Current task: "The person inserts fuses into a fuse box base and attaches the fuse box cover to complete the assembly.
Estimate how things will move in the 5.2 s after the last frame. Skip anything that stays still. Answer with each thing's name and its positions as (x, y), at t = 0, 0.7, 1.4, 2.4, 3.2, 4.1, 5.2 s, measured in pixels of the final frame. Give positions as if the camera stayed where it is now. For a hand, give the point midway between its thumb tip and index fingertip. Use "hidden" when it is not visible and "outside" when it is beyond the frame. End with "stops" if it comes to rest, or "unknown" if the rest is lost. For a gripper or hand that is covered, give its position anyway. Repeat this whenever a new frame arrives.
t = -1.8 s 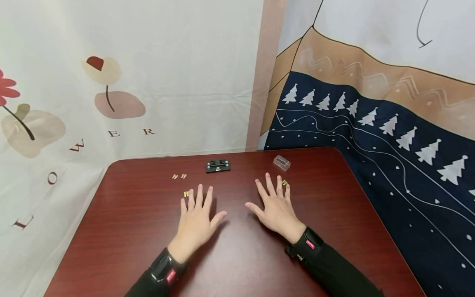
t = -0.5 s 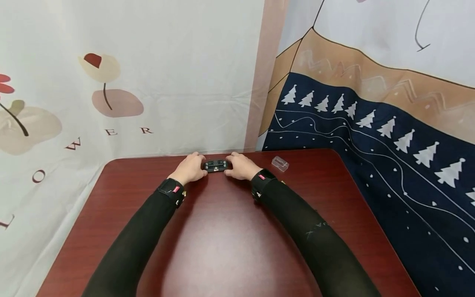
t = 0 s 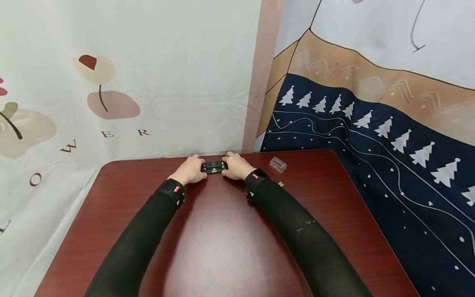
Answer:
black fuse box base: (214, 167) (226, 177) (237, 199) stops
left hand: (205, 169) (216, 178) (227, 202) stops
right hand: (222, 166) (235, 178) (248, 201) (246, 202) (274, 182) (283, 183) (284, 182)

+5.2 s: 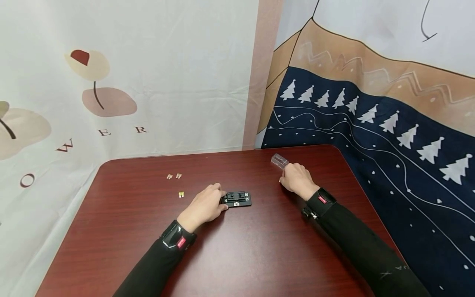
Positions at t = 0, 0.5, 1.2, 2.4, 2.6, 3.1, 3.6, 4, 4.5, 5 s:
yellow blade fuse: (281, 180) (261, 175) hidden hidden hidden (242, 194) stops
left hand: (228, 202) (228, 201) (228, 203) (228, 203) (228, 202) (228, 202) (228, 202) (228, 202) (228, 202) (215, 196)
right hand: (285, 180) (264, 174) (242, 192) (242, 195) (242, 195) (243, 192) (245, 197) stops

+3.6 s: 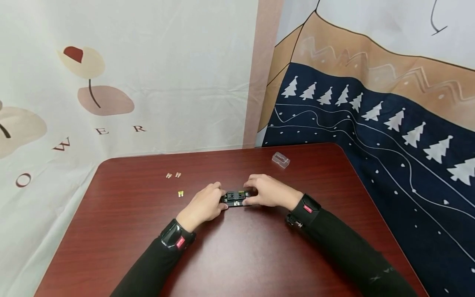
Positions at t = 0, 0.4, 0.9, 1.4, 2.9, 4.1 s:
left hand: (228, 202) (228, 202) (228, 202) (214, 195) (169, 174) (179, 173)

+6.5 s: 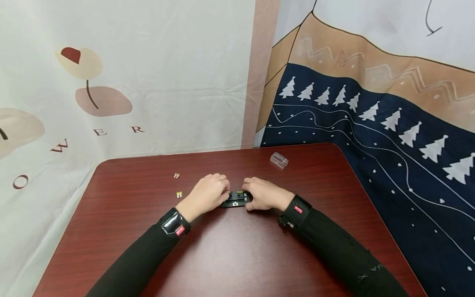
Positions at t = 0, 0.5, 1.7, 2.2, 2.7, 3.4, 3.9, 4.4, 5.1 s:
left hand: (228, 194) (228, 195) (229, 197) (229, 197) (229, 196) (190, 186) (179, 192) stops

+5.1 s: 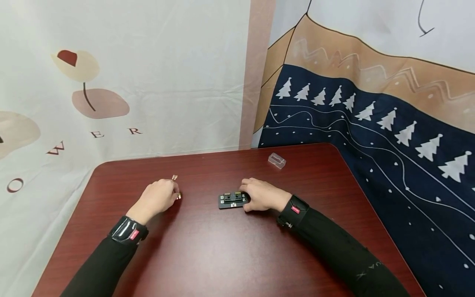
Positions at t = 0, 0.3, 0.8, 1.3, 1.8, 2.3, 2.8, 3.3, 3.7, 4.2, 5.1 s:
yellow blade fuse: (180, 196) (191, 192) (216, 196) hidden hidden hidden hidden hidden hidden hidden (227, 198)
left hand: (177, 195) (189, 191) (215, 195) (226, 199) (228, 199) (227, 201) (228, 199) (225, 200) (227, 201) (224, 201) (217, 204)

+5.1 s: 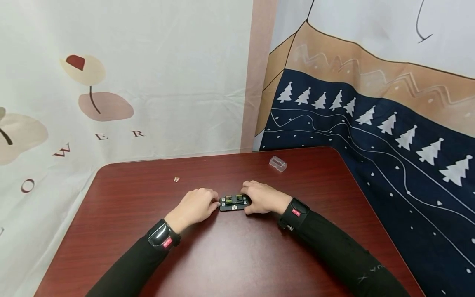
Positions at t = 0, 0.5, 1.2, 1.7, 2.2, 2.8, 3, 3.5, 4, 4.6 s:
orange blade fuse: (177, 179) (177, 179) (177, 180) (176, 179) (176, 181) (177, 180) (178, 180) (196, 183) (220, 190) (235, 195)
left hand: (218, 206) (201, 190) (176, 178) (175, 178) (175, 179) (176, 180) (176, 181) (195, 183) (218, 191) (234, 197)

